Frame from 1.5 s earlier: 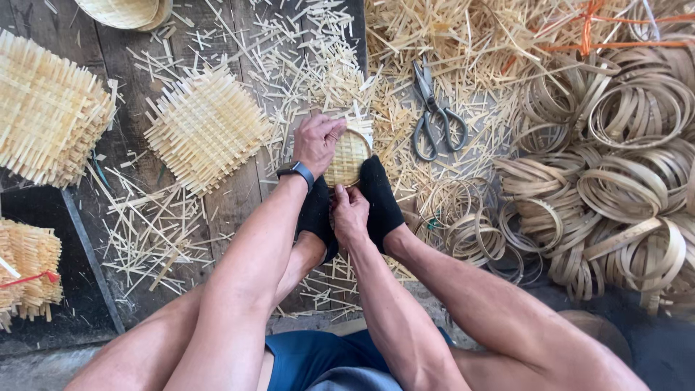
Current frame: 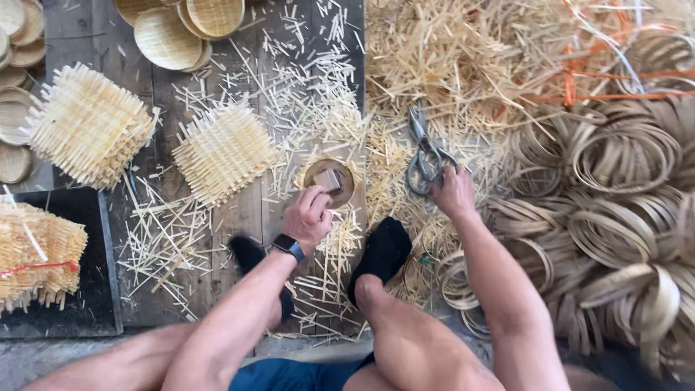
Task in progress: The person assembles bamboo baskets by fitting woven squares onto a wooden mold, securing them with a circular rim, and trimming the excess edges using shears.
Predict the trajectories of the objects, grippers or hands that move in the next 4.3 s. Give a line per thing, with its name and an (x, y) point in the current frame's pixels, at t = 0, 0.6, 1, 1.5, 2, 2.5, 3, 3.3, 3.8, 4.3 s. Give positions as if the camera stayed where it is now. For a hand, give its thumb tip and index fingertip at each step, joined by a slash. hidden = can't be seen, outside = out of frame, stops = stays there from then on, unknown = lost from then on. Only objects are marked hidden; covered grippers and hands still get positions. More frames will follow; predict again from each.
metal shears: (426, 155) (429, 197) (385, 183) (401, 179) (400, 176) (398, 173) (390, 173) (430, 162) (439, 151) (439, 151)
round wooden mold with block handle: (329, 182) (337, 179) (340, 173) (350, 174) (343, 174) (348, 176) (346, 180) (349, 176) (359, 202) (359, 194)
woven bamboo square (basket body): (307, 174) (324, 160) (334, 156) (346, 165) (341, 166) (344, 169) (343, 172) (344, 168) (357, 192) (359, 186)
circular bamboo rim: (329, 182) (334, 177) (337, 171) (348, 175) (342, 174) (347, 177) (345, 179) (348, 177) (358, 200) (360, 193)
left hand: (324, 204)/(328, 196) (336, 187)/(346, 160) (347, 184)/(333, 160) (349, 191)/(348, 162) (354, 189)/(343, 162) (343, 195)/(354, 170) (354, 197)/(362, 179) (356, 202)/(360, 178) (346, 193)/(338, 183) (348, 182)/(341, 167)
right hand: (432, 186)/(444, 169) (416, 210)/(426, 224) (396, 202)/(415, 188) (421, 183)/(431, 178) (418, 181)/(432, 177) (404, 182)/(426, 167) (400, 186)/(418, 168) (434, 184)/(454, 183) (371, 186)/(376, 180) (372, 175)/(380, 167)

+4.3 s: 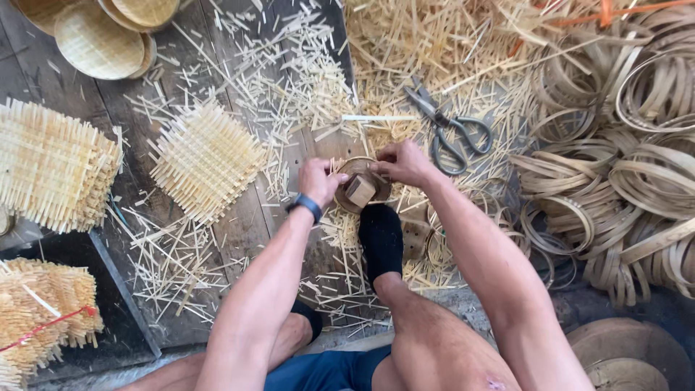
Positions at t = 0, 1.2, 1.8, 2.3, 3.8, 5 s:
metal shears: (445, 125) (390, 163) (401, 163) (402, 163) (451, 124) (451, 124)
round wooden mold with block handle: (362, 186) (340, 173) (345, 178) (348, 182) (364, 184) (361, 187)
woven bamboo square (basket body): (359, 176) (337, 163) (343, 171) (347, 177) (361, 178) (360, 183)
circular bamboo rim: (362, 185) (339, 172) (344, 178) (349, 183) (362, 183) (360, 187)
left hand: (348, 174)/(337, 157) (348, 185)/(344, 161) (346, 191)/(340, 163) (338, 198)/(355, 174) (368, 200)/(362, 165) (338, 178)/(335, 170)
right hand: (373, 164)/(379, 151) (409, 170)/(425, 158) (417, 169)/(434, 155) (425, 169)/(438, 160) (382, 178)/(386, 179) (383, 181)/(383, 181)

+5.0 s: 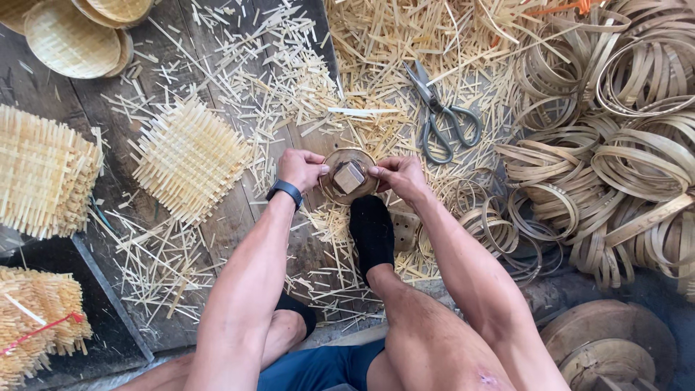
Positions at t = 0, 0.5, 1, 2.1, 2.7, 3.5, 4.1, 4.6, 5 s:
round wooden mold with block handle: (349, 176) (348, 170) (349, 165) (374, 164) (384, 165) (317, 174) stops
woven bamboo square (basket body): (349, 172) (348, 167) (338, 159) (299, 171) outside (81, 18) stops
circular bamboo rim: (349, 176) (348, 170) (341, 160) (299, 171) outside (81, 18) stops
woven bamboo square: (192, 159) (192, 159) (192, 159) (192, 159) (192, 159) (192, 159) (172, 146) (175, 145) (155, 152)
left hand: (326, 168)/(322, 160) (324, 169)/(319, 164) (328, 182)/(321, 165) (266, 163)/(271, 160) (59, 23)/(90, 23) (275, 169)/(253, 150) (202, 177)/(190, 160) (166, 173)/(164, 176) (138, 186)/(132, 188)
right hand: (371, 169)/(371, 169) (372, 175)/(370, 173) (341, 175)/(366, 160) (386, 173)/(389, 166) (399, 173)/(400, 168) (334, 174)/(332, 178) (342, 167)/(340, 169) (344, 170)/(340, 175) (355, 161)/(352, 161)

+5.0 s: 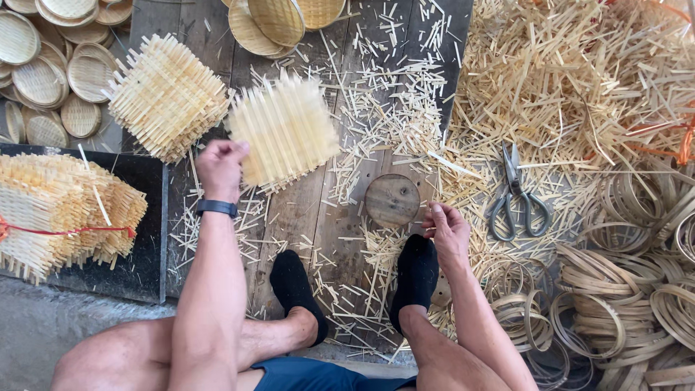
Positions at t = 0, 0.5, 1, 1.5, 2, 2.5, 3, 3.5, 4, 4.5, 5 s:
woven bamboo square: (282, 130) (253, 139) (296, 119) (405, 201) (412, 198) (414, 207) stops
circular bamboo rim: hidden hidden hidden hidden hidden hidden (593, 285) (497, 359) (449, 340) (430, 257) (425, 269)
left hand: (249, 151)/(244, 151) (213, 144)/(206, 146) (246, 132)/(248, 127) (374, 195)/(368, 187) (375, 193)/(365, 178) (354, 184)/(343, 170) (460, 252)/(459, 226) (465, 286)/(486, 284) (420, 221)/(424, 283) (382, 196)/(393, 208) (415, 216)/(395, 232)
right hand: (436, 207)/(430, 206) (438, 207)/(432, 205) (449, 201)/(439, 199) (428, 209)/(433, 201) (431, 205)/(436, 195) (526, 264)/(529, 261) (637, 269)/(637, 269) (500, 321)/(510, 315) (437, 298)/(442, 299) (514, 255)/(483, 256) (470, 239)/(473, 267)

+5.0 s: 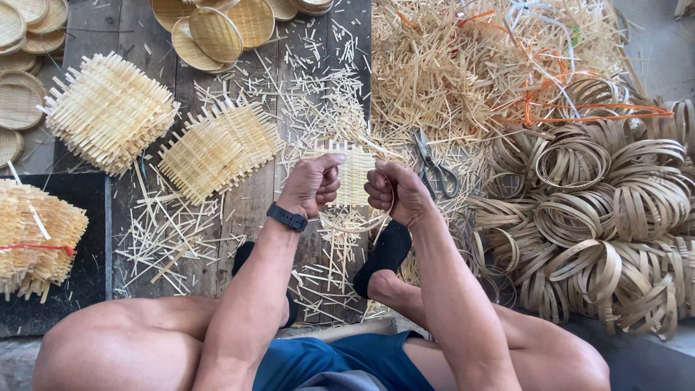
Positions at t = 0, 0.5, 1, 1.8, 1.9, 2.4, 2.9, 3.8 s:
woven bamboo square: (350, 176) (350, 176) (350, 176) (350, 176) (350, 176) (350, 176) (341, 168) (338, 168)
circular bamboo rim: (356, 195) (344, 178) (335, 181) stops
left hand: (340, 156)/(327, 173) (320, 143)/(321, 159) (310, 177)/(309, 169) (310, 174)/(305, 172) (311, 176)/(305, 174) (311, 178)/(307, 175) (341, 155)/(339, 148) (334, 156)/(333, 157)
right hand: (381, 161)/(388, 181) (369, 163)/(372, 169) (359, 179)/(362, 172) (360, 171)/(363, 168) (361, 172)/(364, 169) (358, 172)/(363, 168) (332, 197)/(327, 211) (352, 160)/(358, 170)

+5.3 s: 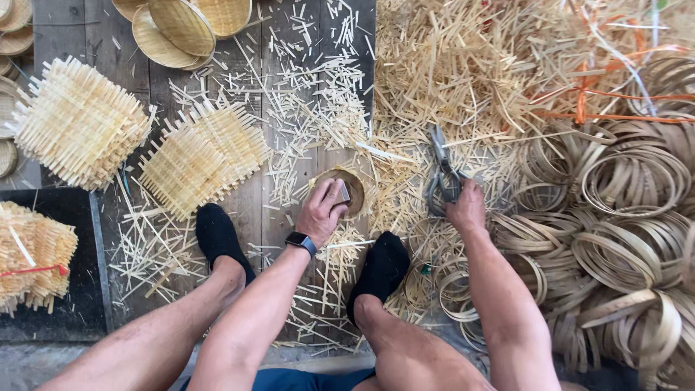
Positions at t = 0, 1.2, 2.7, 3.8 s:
metal shears: (445, 171) (399, 205) (403, 191) (389, 188)
circular bamboo rim: (338, 192) (347, 181) (348, 189) (348, 192)
left hand: (344, 207)/(342, 177) (359, 188)/(332, 180) (353, 208)/(353, 180) (359, 212)/(362, 187)
right hand: (442, 207)/(463, 185) (402, 222)/(425, 217) (421, 201)/(436, 195) (403, 201)/(420, 189)

